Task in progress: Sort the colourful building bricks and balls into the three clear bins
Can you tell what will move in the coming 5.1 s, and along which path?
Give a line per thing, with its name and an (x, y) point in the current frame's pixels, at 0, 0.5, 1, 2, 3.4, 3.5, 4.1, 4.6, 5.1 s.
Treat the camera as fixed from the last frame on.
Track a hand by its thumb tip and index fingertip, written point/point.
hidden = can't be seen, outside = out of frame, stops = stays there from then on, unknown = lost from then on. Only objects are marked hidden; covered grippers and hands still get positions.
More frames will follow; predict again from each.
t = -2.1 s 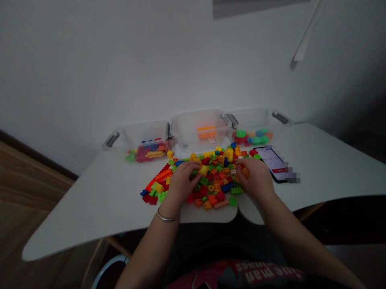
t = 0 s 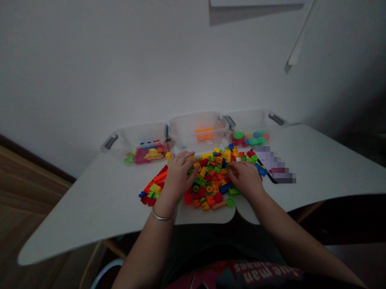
small green brick: hidden hidden hidden (213, 179) hidden hidden (156, 150) stops
left hand: (196, 167)/(200, 160) (199, 175)/(203, 171) (199, 175)/(204, 172) (211, 181)/(212, 182) (162, 150)/(159, 145) (162, 150)/(159, 143) (197, 175)/(202, 172) (189, 176)/(190, 170) (190, 175)/(193, 170)
right hand: (231, 171)/(228, 166) (229, 170)/(224, 168) (232, 165)/(230, 165) (218, 182)/(216, 183) (224, 180)/(220, 181) (225, 179)/(220, 179) stops

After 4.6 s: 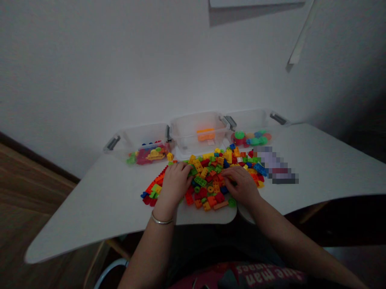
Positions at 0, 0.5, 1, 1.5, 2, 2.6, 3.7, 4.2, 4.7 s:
long green brick: hidden hidden (198, 171) (194, 170) (207, 132) (207, 142) stops
left hand: (191, 176)/(192, 170) (192, 176)/(195, 171) (194, 177)/(196, 172) (193, 176)/(193, 172) (186, 175)/(189, 169) (186, 179)/(192, 178) (188, 177)/(194, 177) (189, 178)/(195, 177) (189, 175)/(194, 172)
right hand: (227, 178)/(221, 178) (226, 178)/(221, 177) (205, 175)/(202, 171) (199, 172)/(195, 172) (216, 129)/(215, 129) (206, 132)/(207, 136) (219, 147)/(218, 147) (220, 150)/(217, 149) (222, 148)/(221, 148)

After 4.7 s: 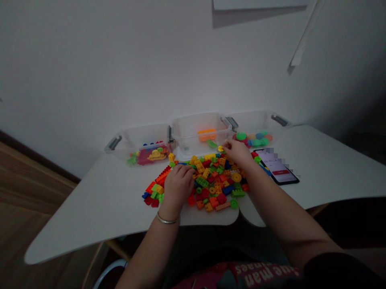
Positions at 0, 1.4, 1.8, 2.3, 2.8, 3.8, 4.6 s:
small round yellow piece: (221, 149) (254, 141) stops
long yellow brick: hidden hidden hidden (222, 161) (223, 162) (226, 120) (216, 141)
left hand: (191, 175)/(196, 172) (187, 176)/(189, 167) stops
right hand: (224, 148)/(223, 148) (254, 129)/(250, 131) (251, 130)/(246, 128) (224, 161)/(218, 158) (223, 163)/(220, 159) (231, 122)/(225, 119) (216, 130)/(217, 137)

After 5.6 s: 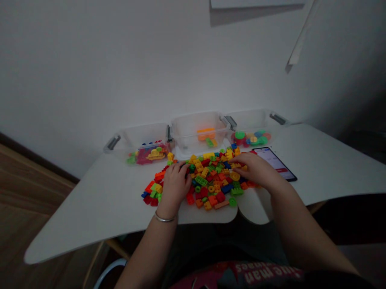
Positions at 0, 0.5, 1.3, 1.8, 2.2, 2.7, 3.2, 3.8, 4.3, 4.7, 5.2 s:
yellow ring brick: (235, 175) (232, 173) (233, 173) (218, 186) (208, 185) (210, 177) (194, 199) (201, 181) (191, 171) (162, 151) (158, 141)
left hand: (188, 174)/(189, 165) (188, 174)/(191, 165) (187, 174)/(190, 165) (188, 172)/(192, 163) (190, 175)/(196, 167) (191, 175)/(197, 168) (183, 171)/(190, 165) (202, 183)/(202, 177) (190, 173)/(192, 166) (164, 157)/(162, 149) (155, 139)/(160, 135)
right hand: (234, 168)/(229, 163) (233, 174)/(230, 171) (233, 174)/(229, 170) (219, 188)/(218, 184) (211, 186)/(210, 188) (214, 178)/(213, 180) (195, 201)/(196, 203) (203, 183)/(203, 182) (206, 199)/(205, 192) (206, 199)/(199, 197) (207, 199)/(201, 195)

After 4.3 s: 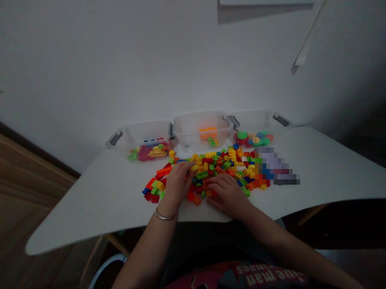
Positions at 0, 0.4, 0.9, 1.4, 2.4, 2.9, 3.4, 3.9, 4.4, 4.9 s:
yellow ring brick: (194, 169) (166, 148) (162, 137) hidden hidden (164, 145) stops
small lime green piece: hidden hidden hidden hidden hidden (210, 189) (207, 185) (189, 169) (174, 157) (160, 145)
left hand: (193, 170)/(195, 164) (168, 154)/(166, 146) (159, 135)/(164, 132) (166, 135)/(166, 136) (183, 152)/(181, 141) (208, 192)/(210, 186) (204, 188)/(205, 186) (158, 146)/(163, 143) (162, 142)/(162, 142) (165, 144)/(163, 139)
right hand: (208, 197)/(207, 190) (208, 197)/(201, 195) (209, 197)/(203, 193) (209, 196)/(203, 192) (211, 195)/(208, 193) (213, 189)/(210, 186) (213, 190)/(209, 185) stops

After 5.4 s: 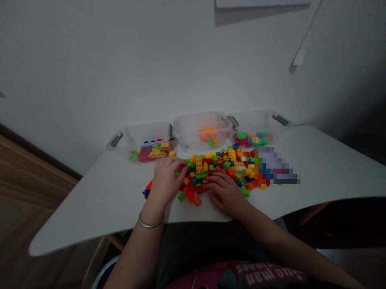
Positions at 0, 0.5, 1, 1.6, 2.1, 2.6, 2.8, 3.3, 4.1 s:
left hand: (185, 168)/(186, 165) (194, 185)/(196, 181) (196, 185)/(197, 185) (198, 188)/(199, 186) (197, 185)/(201, 184) (201, 187)/(201, 184) (201, 189)/(200, 185) (199, 190)/(198, 187) (186, 167)/(189, 162)

